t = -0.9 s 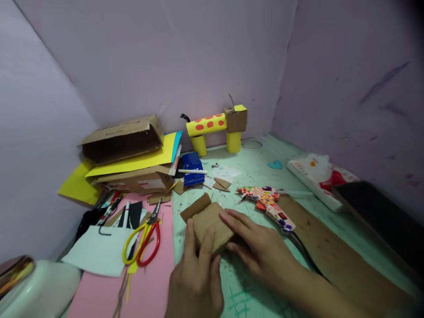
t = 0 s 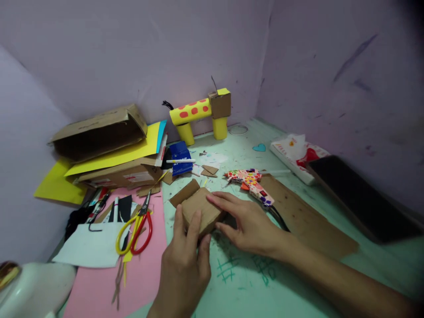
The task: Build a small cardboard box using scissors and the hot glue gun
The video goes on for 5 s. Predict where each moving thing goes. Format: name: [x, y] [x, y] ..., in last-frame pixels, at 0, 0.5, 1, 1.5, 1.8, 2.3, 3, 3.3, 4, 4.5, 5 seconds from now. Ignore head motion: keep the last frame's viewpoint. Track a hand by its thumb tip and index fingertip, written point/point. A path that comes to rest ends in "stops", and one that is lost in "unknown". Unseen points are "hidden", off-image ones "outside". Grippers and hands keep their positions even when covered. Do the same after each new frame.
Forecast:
small brown cardboard box: [199, 208] [200, 209] [200, 208] [196, 216] [196, 217] [199, 218] [203, 221] [207, 222] [211, 217] [209, 221] [206, 217]
left hand: [201, 236]/[199, 212] [197, 234]/[199, 211] [197, 232]/[198, 210] [198, 233]/[176, 205] [201, 239]/[182, 206] [201, 239]/[183, 209] [198, 244]/[185, 206] [191, 245]/[185, 206] [209, 240]/[191, 207] [217, 250]/[188, 201] [209, 238]/[187, 199]
right hand: [220, 224]/[205, 196] [221, 220]/[209, 192] [222, 216]/[209, 193] [218, 223]/[204, 200] [218, 229]/[202, 216] [210, 235]/[202, 210] [219, 252]/[209, 200] [230, 221]/[213, 195] [224, 194]/[218, 190] [219, 194]/[217, 190] [226, 185]/[221, 195]

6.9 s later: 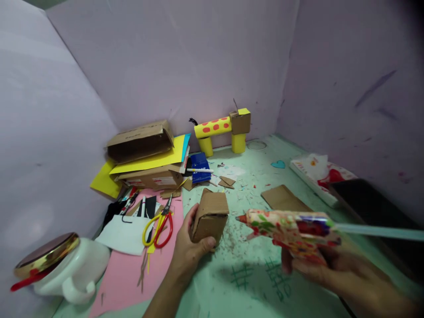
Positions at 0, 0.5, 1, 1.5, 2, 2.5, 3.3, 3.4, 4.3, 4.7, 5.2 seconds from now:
small brown cardboard box: [211, 218] [216, 219] [218, 219] [217, 219] [215, 218] [214, 218] [214, 218] [214, 217] [221, 220] [219, 218] [228, 218]
colorful patterned hot glue gun: [291, 230] [274, 239] [273, 237] [273, 237] [275, 237] [279, 233] [275, 229] [275, 227] [273, 203] [272, 193] [272, 193]
left hand: [215, 237]/[197, 206] [223, 243]/[201, 205] [222, 244]/[203, 205] [223, 241]/[203, 204] [222, 238]/[201, 205] [220, 235]/[200, 204] [221, 234]/[200, 205] [221, 234]/[199, 205] [221, 240]/[202, 204] [223, 237]/[202, 203] [233, 239]/[213, 202]
right hand: [289, 256]/[282, 262] [269, 262]/[256, 248] [269, 263]/[257, 251] [269, 259]/[256, 249] [270, 255]/[250, 239] [277, 252]/[262, 243] [278, 250]/[271, 252] [278, 250]/[269, 248] unknown

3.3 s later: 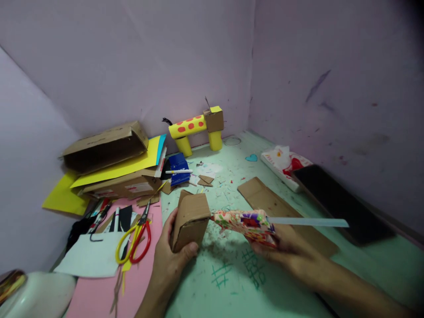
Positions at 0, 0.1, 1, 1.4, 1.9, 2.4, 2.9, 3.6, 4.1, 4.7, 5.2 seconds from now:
small brown cardboard box: [191, 221] [191, 221] [199, 222] [196, 220] [206, 219] [212, 224] [208, 210] [196, 217] [200, 220] stops
colorful patterned hot glue gun: [246, 223] [246, 222] [244, 198] [243, 189] stops
left hand: [196, 238]/[177, 209] [196, 238]/[177, 209] [199, 243]/[179, 209] [200, 240]/[179, 208] [210, 240]/[190, 204] [220, 254]/[201, 202] [188, 252]/[168, 197] [189, 226]/[185, 224] [195, 224]/[188, 239] [196, 224]/[191, 238] [196, 225]/[192, 239]

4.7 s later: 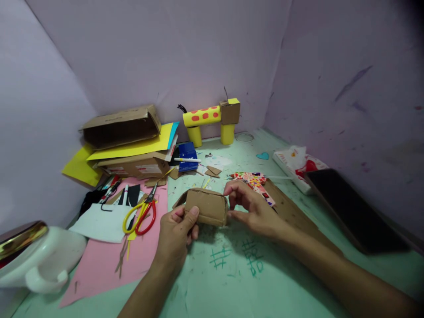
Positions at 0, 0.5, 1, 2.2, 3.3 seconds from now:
left hand: [203, 205]/[196, 218] [203, 207]/[196, 220] [205, 210]/[197, 225] [204, 207]/[198, 221] [209, 212]/[207, 224]
right hand: [226, 214]/[226, 197] [225, 220]/[223, 198] [225, 207]/[221, 200] [225, 213]/[215, 199] [225, 205]/[221, 199]

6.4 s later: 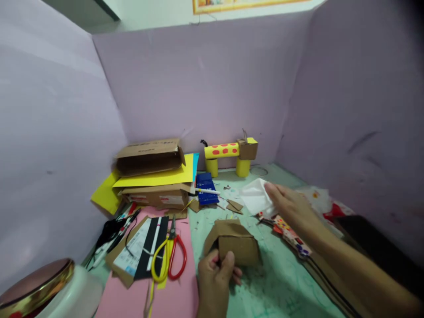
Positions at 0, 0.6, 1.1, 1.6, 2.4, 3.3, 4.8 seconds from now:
white tissue: [256, 197] [270, 213] [248, 191] [243, 218] [236, 209] [243, 203] [235, 200]
left hand: [237, 248]/[234, 264] [238, 247]/[235, 262] [236, 247]/[235, 263] [236, 248]/[232, 260] [234, 249]/[231, 261] [234, 249]/[232, 258] [244, 251]/[233, 255]
right hand: [260, 185]/[265, 203] [268, 195]/[277, 215] [244, 194]/[246, 194] [261, 215]/[251, 210] [253, 208]/[245, 208] [246, 185]/[245, 186] [264, 262]/[253, 235]

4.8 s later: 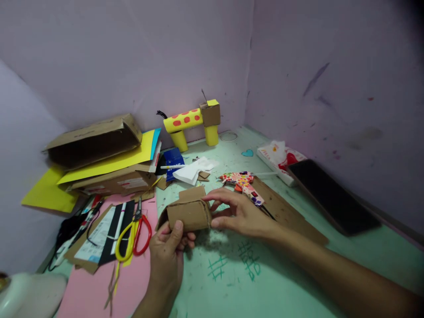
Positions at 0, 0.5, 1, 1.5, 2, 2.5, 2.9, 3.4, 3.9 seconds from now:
right hand: [211, 224]/[201, 203] [213, 223]/[202, 202] [213, 221]/[204, 202] [213, 222]/[211, 200] stops

